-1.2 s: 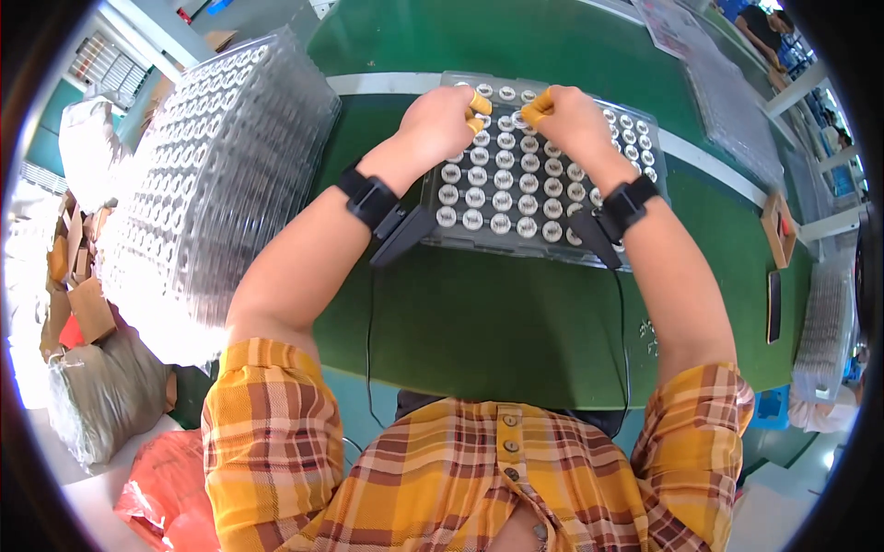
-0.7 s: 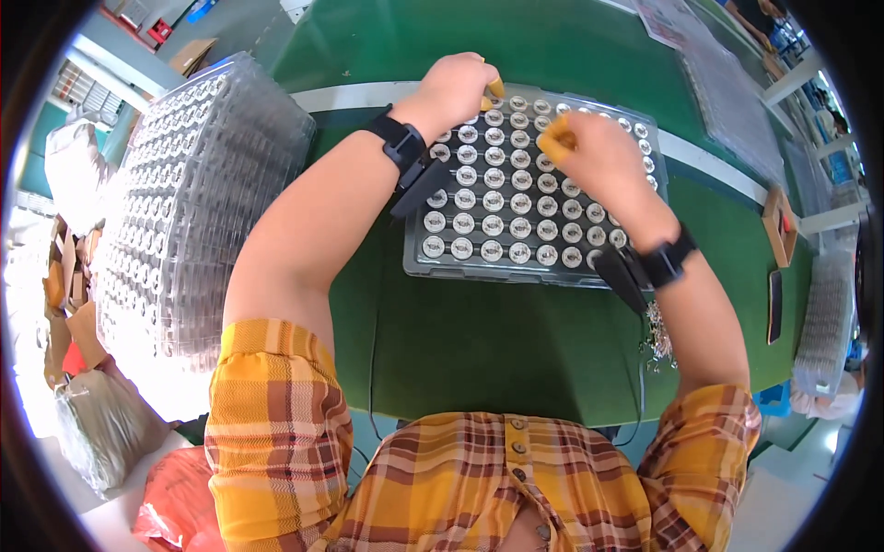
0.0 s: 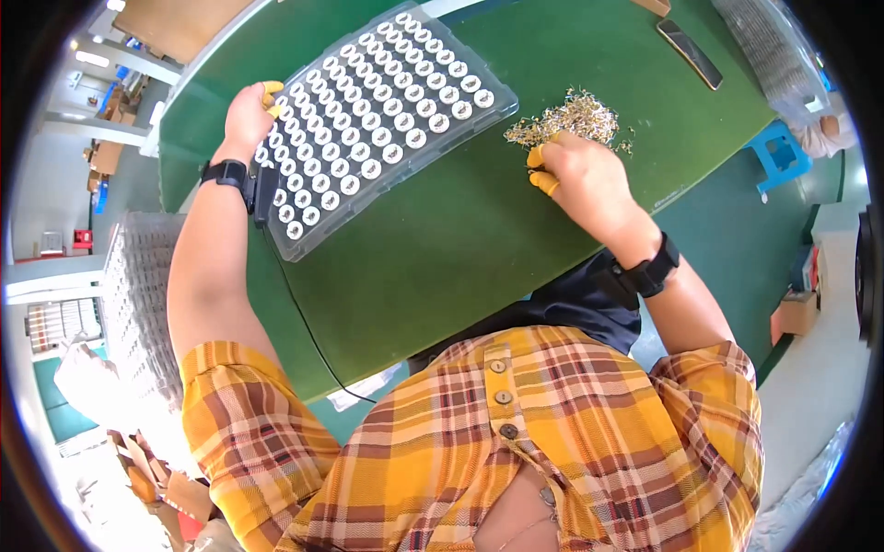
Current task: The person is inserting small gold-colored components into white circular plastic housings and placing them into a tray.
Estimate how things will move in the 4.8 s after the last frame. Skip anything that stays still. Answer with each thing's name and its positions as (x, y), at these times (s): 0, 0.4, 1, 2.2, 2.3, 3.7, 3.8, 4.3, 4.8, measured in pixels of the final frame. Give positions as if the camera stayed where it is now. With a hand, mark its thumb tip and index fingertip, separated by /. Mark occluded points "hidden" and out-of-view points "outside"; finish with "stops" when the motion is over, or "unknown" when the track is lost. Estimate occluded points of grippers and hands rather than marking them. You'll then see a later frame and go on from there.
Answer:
white circular plastic housing: hidden hidden (398, 250) (470, 240) (471, 240) (472, 250) (476, 247) (492, 230) (486, 239)
small gold-colored component: hidden hidden hidden hidden hidden hidden hidden (556, 203) (496, 227)
left hand: (275, 108)/(279, 86) (264, 107)/(273, 99) (406, 249)/(396, 226) (480, 252)/(463, 226) (480, 252)/(463, 226) (480, 260)/(471, 226) (488, 256)/(481, 223) (499, 245)/(489, 209) (498, 250)/(479, 219)
right hand: (549, 173)/(546, 165) (535, 177)/(539, 173) (490, 206)/(478, 191) (485, 229)/(481, 215) (486, 228)/(482, 216) (593, 178)/(590, 171) (594, 176)/(590, 167) (563, 206)/(562, 190) (509, 230)/(501, 215)

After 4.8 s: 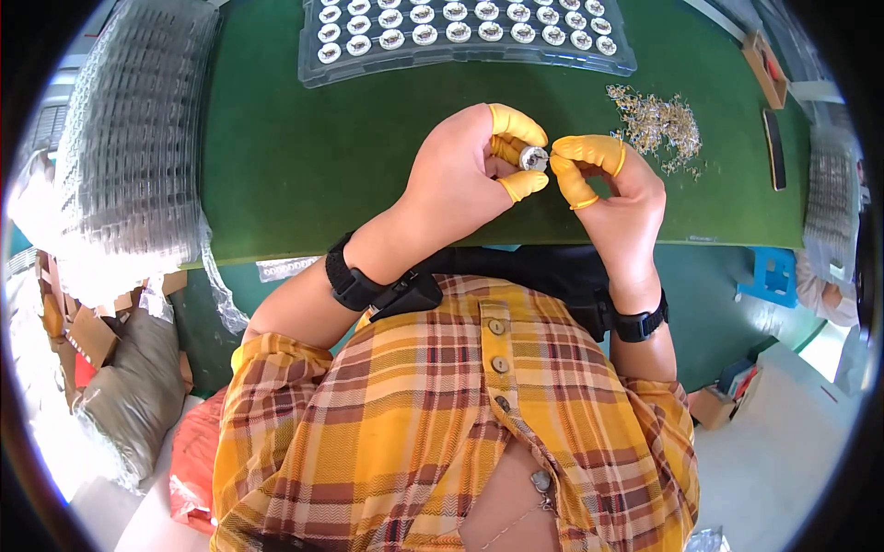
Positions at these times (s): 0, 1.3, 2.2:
white circular plastic housing: (533, 159) (539, 175) outside
left hand: (536, 178)/(535, 136) (536, 192)/(549, 138) (378, 12)/outside
right hand: (560, 164)/(564, 144) (560, 180)/(564, 166) outside

